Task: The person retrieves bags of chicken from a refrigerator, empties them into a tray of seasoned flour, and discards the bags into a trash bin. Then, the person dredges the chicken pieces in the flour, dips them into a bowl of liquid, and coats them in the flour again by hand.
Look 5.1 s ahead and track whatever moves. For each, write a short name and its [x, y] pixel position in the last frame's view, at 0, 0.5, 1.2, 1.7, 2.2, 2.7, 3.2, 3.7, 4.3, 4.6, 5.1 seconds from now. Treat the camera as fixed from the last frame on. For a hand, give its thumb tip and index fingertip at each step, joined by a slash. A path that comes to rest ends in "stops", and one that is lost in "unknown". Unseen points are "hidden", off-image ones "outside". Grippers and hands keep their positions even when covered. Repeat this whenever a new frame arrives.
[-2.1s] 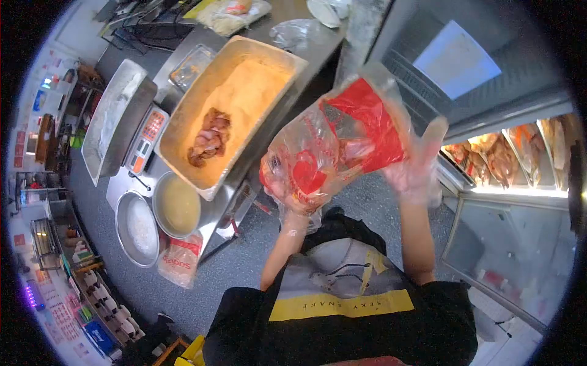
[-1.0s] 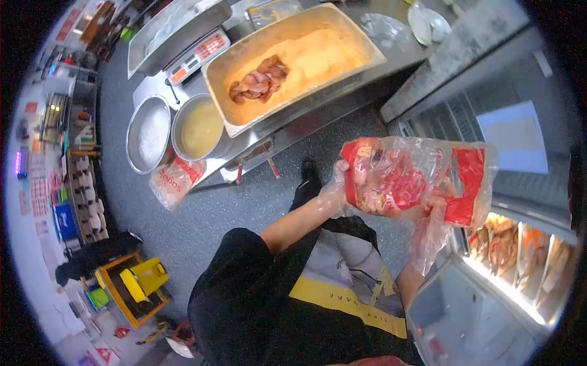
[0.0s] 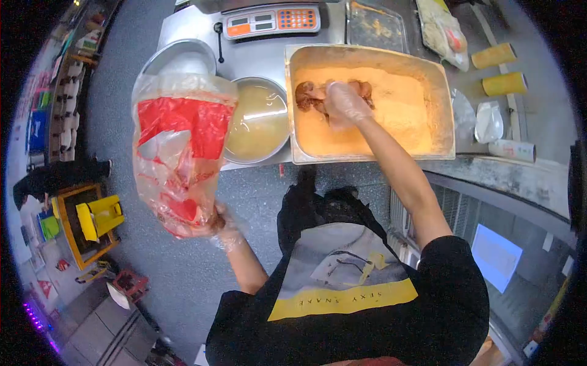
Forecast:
clear and red plastic bag of chicken: hidden hidden [342, 102] [382, 95] [448, 178] [431, 315] [404, 323] [396, 297] [369, 309] [365, 312] [374, 305]
clear and red plastic bag of chicken: hidden hidden hidden hidden hidden hidden hidden hidden [438, 267] [436, 269] [412, 282]
pile of raw chicken pieces: [326, 97] [348, 97] hidden hidden [341, 98] stops
right hand: [329, 103]/[337, 96] [385, 89]/[376, 86] [373, 79]/[360, 62] [457, 93]/[451, 83] [465, 201]/[469, 189] [418, 313]/[423, 302] [387, 324]/[387, 318] [383, 298]/[384, 293] [358, 313]/[357, 307] [354, 316]/[352, 310] [360, 310]/[361, 309]

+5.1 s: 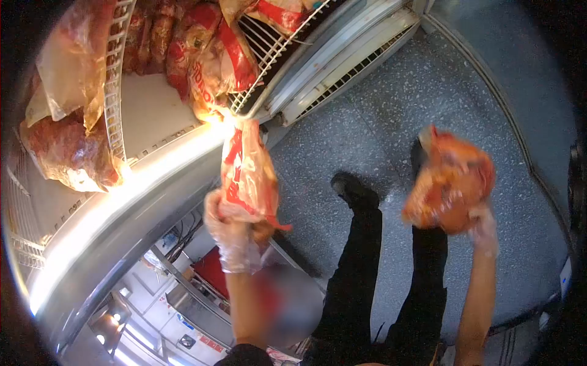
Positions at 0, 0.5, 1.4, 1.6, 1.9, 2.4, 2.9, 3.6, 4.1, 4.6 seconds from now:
clear and red plastic bag of chicken: [449, 183] [138, 104] hidden hidden hidden hidden hidden hidden hidden hidden
clear and red plastic bag of chicken: [249, 178] [253, 225] outside hidden hidden hidden hidden outside outside [171, 355]
left hand: [244, 201]/[228, 195] [253, 244]/[236, 226] outside unknown
right hand: [472, 215]/[472, 205] [222, 124]/[198, 102] unknown

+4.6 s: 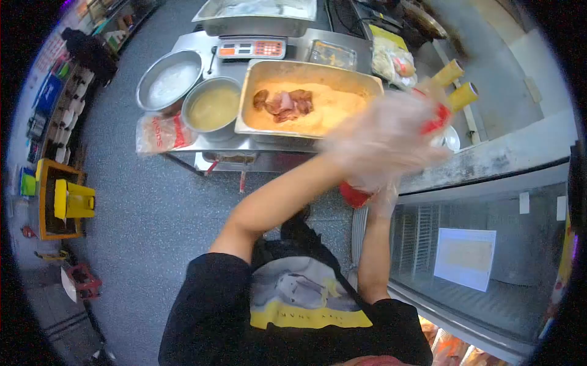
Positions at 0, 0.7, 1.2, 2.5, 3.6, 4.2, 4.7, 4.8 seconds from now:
clear and red plastic bag of chicken: [396, 146] [339, 90] [323, 87] [309, 95] [316, 63] [315, 78] [302, 78] [305, 77]
left hand: [433, 154]/[420, 123] [328, 77]/[344, 79] [323, 77]/[337, 82] [282, 79]/[306, 86] [275, 91]/[274, 93] [266, 68]/[270, 73] [288, 33]/[287, 37] [289, 28]/[284, 32]
right hand: [381, 167]/[394, 157] [343, 81]/[340, 77] [324, 51]/[315, 71] [323, 66]/[322, 68] [320, 40]/[312, 42] [356, 52]/[347, 50] [330, 85]/[328, 84] [333, 85]/[331, 84]

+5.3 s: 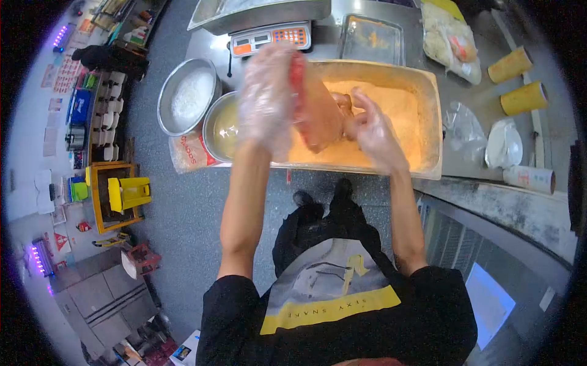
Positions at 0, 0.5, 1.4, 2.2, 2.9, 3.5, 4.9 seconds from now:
clear and red plastic bag of chicken: [314, 105] [316, 75] [249, 76] [109, 191] [132, 176] [107, 185] hidden
left hand: [288, 53]/[294, 63] [179, 112]/[193, 116] [164, 237]/[163, 233] [105, 194]/[106, 192] [134, 235]/[141, 236] [109, 231]/[113, 232] [95, 244]/[103, 246]
right hand: [353, 121]/[354, 102] [329, 78]/[334, 74] [252, 75]/[261, 61] [114, 191]/[110, 186] [129, 174]/[131, 169] [106, 185]/[108, 183] [108, 251]/[110, 250]

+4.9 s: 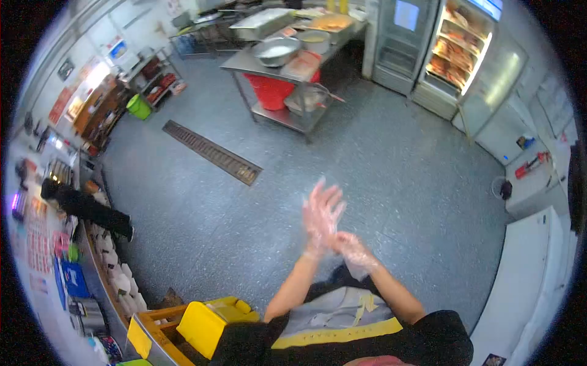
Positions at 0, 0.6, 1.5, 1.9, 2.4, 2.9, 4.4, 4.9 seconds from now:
empty clear and red plastic bag: [301, 65] [301, 65] [301, 65] [304, 65] [320, 63] [429, 238] [207, 342] [233, 348]
left hand: [298, 203]/[320, 184] [348, 197]/[341, 200] [367, 67]/[361, 67] [321, 68]/[313, 68] [344, 82]/[338, 80] [416, 241]/[417, 238] [304, 308]/[306, 303] [328, 290]/[328, 291]
right hand: [329, 244]/[326, 244] [431, 191]/[431, 195] [463, 133]/[461, 136] [431, 158]/[431, 160] [384, 203]/[379, 204] [315, 272]/[314, 270] [197, 327]/[196, 323] [332, 332]/[335, 324]

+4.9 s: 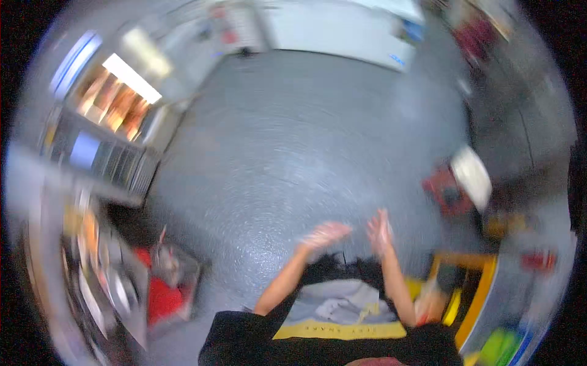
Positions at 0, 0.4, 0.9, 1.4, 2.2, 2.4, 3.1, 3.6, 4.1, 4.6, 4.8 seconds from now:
glass refrigerator door: [151, 57] [151, 57] [151, 57] [151, 57] [143, 60] [135, 67] [105, 107] hidden hidden hidden hidden
left hand: [342, 233]/[344, 231] [313, 191]/[315, 195] [215, 202]/[214, 208] [185, 177]/[187, 181] [163, 170]/[166, 172] [155, 159]/[159, 162] [109, 197]/[113, 199] [87, 242]/[91, 243] [90, 250]/[97, 247] [89, 245]/[95, 246] [93, 243]/[100, 246]
right hand: [387, 214]/[380, 212] [308, 140]/[303, 146] [295, 129]/[302, 132] [203, 81]/[207, 81] [153, 60]/[154, 58] [147, 73]/[148, 71] [114, 127]/[114, 125] [81, 212]/[83, 212] [90, 239]/[94, 238] [85, 234]/[88, 236] [88, 233]/[91, 234]

